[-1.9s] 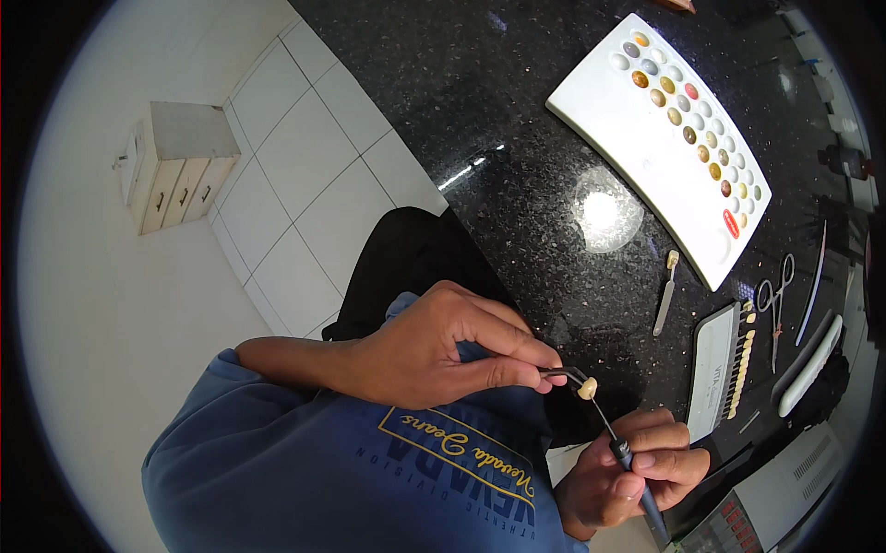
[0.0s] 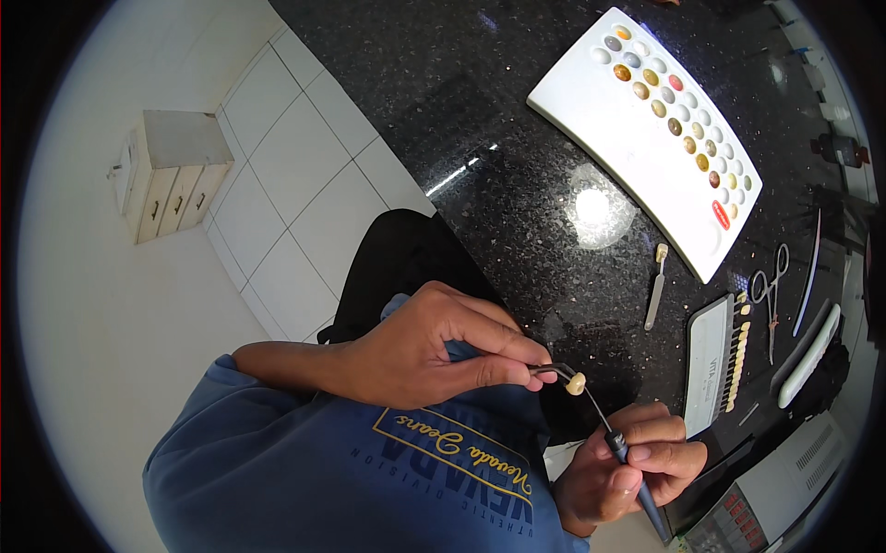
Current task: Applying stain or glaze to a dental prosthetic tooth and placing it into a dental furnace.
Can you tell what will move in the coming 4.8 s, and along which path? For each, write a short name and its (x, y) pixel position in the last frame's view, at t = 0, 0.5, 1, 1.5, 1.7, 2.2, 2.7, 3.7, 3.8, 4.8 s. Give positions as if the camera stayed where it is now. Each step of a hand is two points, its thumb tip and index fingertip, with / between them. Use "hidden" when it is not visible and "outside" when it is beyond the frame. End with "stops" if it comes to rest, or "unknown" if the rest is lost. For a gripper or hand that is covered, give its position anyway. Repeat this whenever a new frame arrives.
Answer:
black fine-tipped brush: (622, 453) (639, 453) (623, 458) (799, 454) (836, 247) (756, 155) (780, 160) stops
curved metal tweezers: hidden (531, 359) (526, 363) (527, 361) (531, 403) (694, 405) (752, 452) outside outside hidden
ivory prosthetic tooth crown: hidden (594, 383) (587, 387) (559, 361) (575, 327) (724, 205) (778, 303) hidden hidden outside
right hand: (625, 470)/(646, 451) (636, 469)/(656, 452) (622, 476)/(644, 460) (796, 432)/(800, 417) (834, 282)/(844, 246) (800, 273)/(791, 274) (746, 475)/(733, 453) outside outside unknown

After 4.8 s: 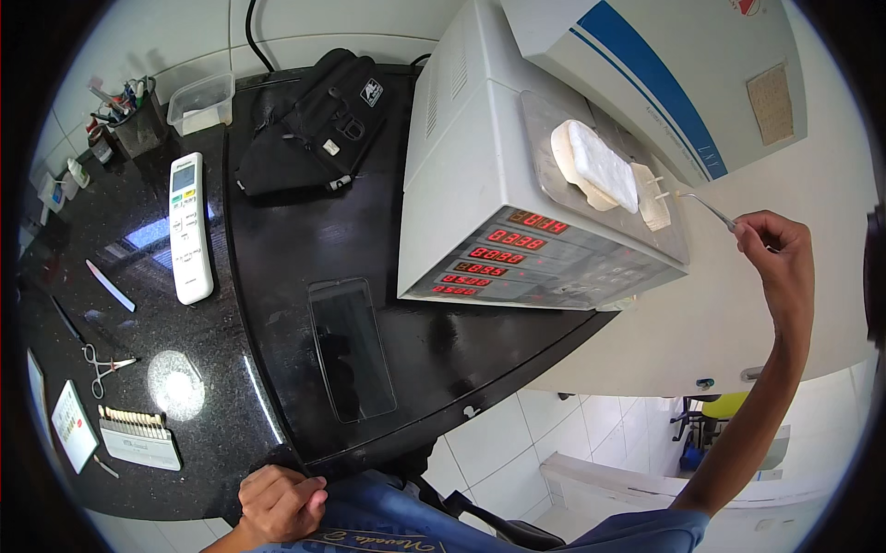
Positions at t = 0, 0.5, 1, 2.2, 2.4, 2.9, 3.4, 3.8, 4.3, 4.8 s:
black fine-tipped brush: (68, 321) (68, 321) (68, 321) (68, 321) (68, 321) (68, 321) (68, 321) (68, 321) (68, 321) (73, 279)
curved metal tweezers: (737, 228) (737, 225) (732, 222) (730, 215) (732, 215) (784, 212) (285, 438) (182, 377) hidden hidden
ivory prosthetic tooth crown: (680, 191) (679, 189) (679, 188) (670, 188) (670, 188) (653, 185) stops
left hand: (321, 486)/(317, 487) (322, 487)/(318, 487) (322, 486)/(318, 487) (326, 490)/(318, 487) (326, 489)/(320, 486) (322, 489)/(316, 487) (341, 484)/(329, 480) (252, 526)/(253, 532) (154, 531)/(164, 530) (214, 540)/(220, 535)
right hand: (740, 226)/(738, 235) (740, 223)/(738, 233) (739, 220)/(737, 232) (741, 214)/(740, 224) (741, 214)/(741, 226) (804, 230)/(789, 236) (318, 437)/(297, 410) (212, 366)/(198, 350) (90, 355)/(84, 336) (77, 298)/(88, 276)

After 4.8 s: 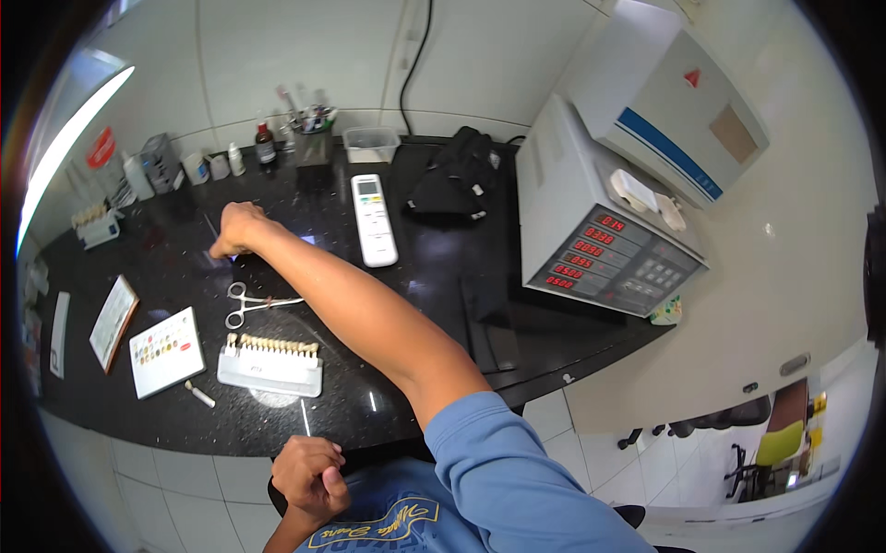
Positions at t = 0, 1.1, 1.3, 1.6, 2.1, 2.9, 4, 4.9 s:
black fine-tipped brush: (219, 236) (714, 254) (711, 241) (704, 237) (698, 237) stops
left hand: (330, 461)/(330, 466) (389, 414)/(387, 430) (382, 415)/(379, 430) (384, 419)/(374, 432) (385, 423)/(372, 436) (383, 425)/(369, 439) unknown
right hand: (216, 253)/(232, 243) (708, 261)/(718, 255) (708, 253)/(718, 246) (699, 254)/(711, 245) stops

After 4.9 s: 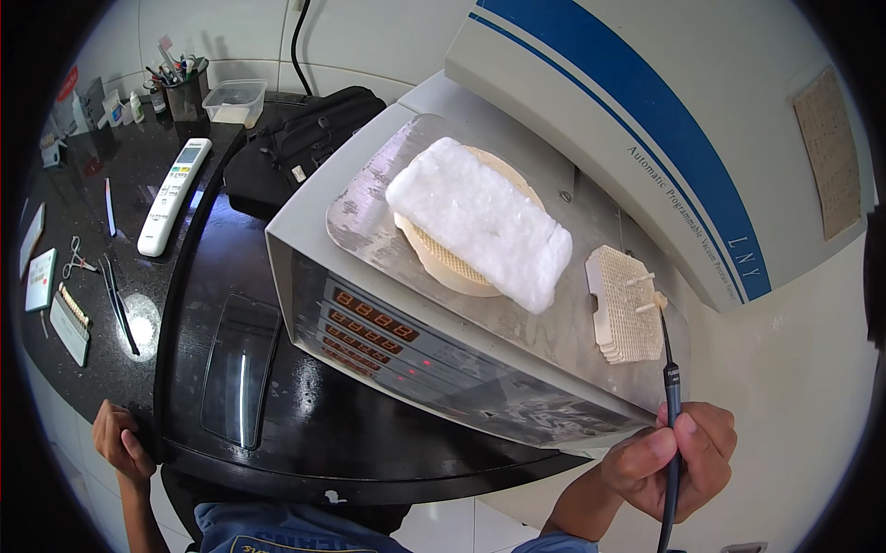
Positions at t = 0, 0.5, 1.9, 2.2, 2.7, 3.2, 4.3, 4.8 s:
black fine-tipped brush: (674, 406) (676, 409) (663, 414) (698, 494) (745, 464) hidden (681, 416) (669, 403)
right hand: (668, 430)/(696, 419) (670, 433)/(695, 422) (654, 428)/(680, 421) (674, 530)/(707, 512) (723, 496)/(740, 485) (711, 502)/(725, 490) (670, 456)/(720, 448) (659, 447)/(703, 441)

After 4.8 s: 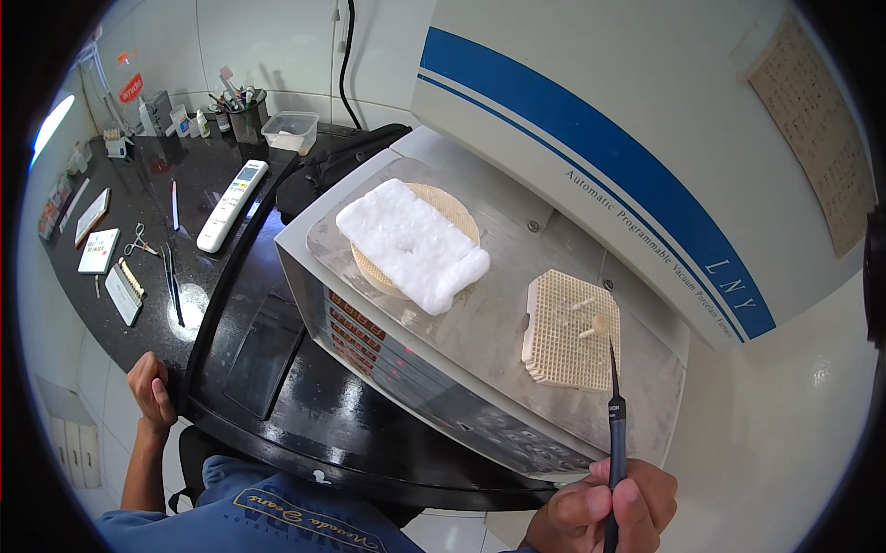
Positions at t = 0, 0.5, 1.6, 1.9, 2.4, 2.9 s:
black fine-tipped brush: (617, 440) (617, 436) (615, 436) (612, 440) (616, 429) outside
right hand: (605, 486)/(643, 488) (609, 487)/(641, 484) (599, 486)/(639, 481) (601, 482)/(640, 482) (604, 469)/(641, 477) outside

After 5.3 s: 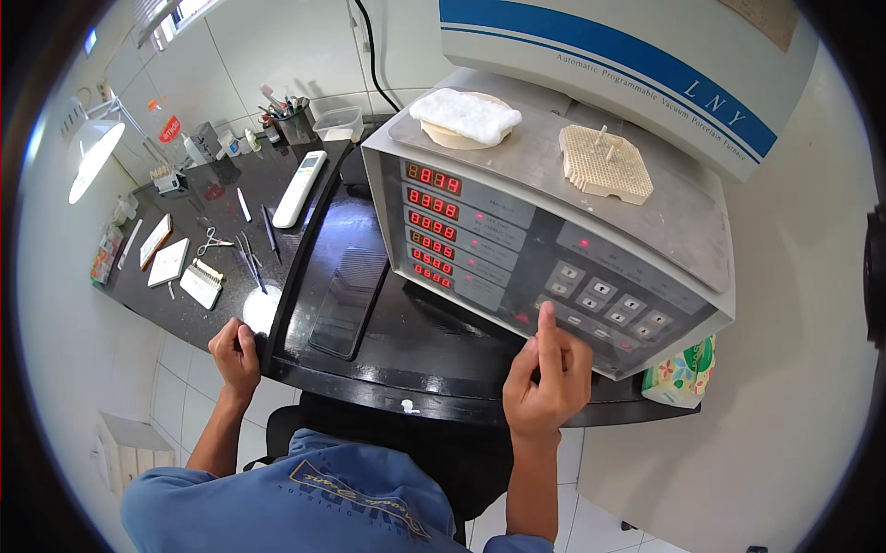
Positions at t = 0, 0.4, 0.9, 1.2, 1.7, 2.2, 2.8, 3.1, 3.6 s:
left hand: (242, 325)/(242, 344) (242, 328)/(239, 347) (244, 331)/(241, 349) (245, 333)/(241, 352) (249, 335)/(247, 351) (286, 333)/(284, 343) (430, 491)/(415, 480) (414, 473)/(398, 462) (422, 423)/(404, 417)
right hand: (551, 347)/(569, 313) (528, 332)/(555, 295) (534, 333)/(563, 295) (540, 331)/(570, 294) (556, 334)/(581, 296) stops

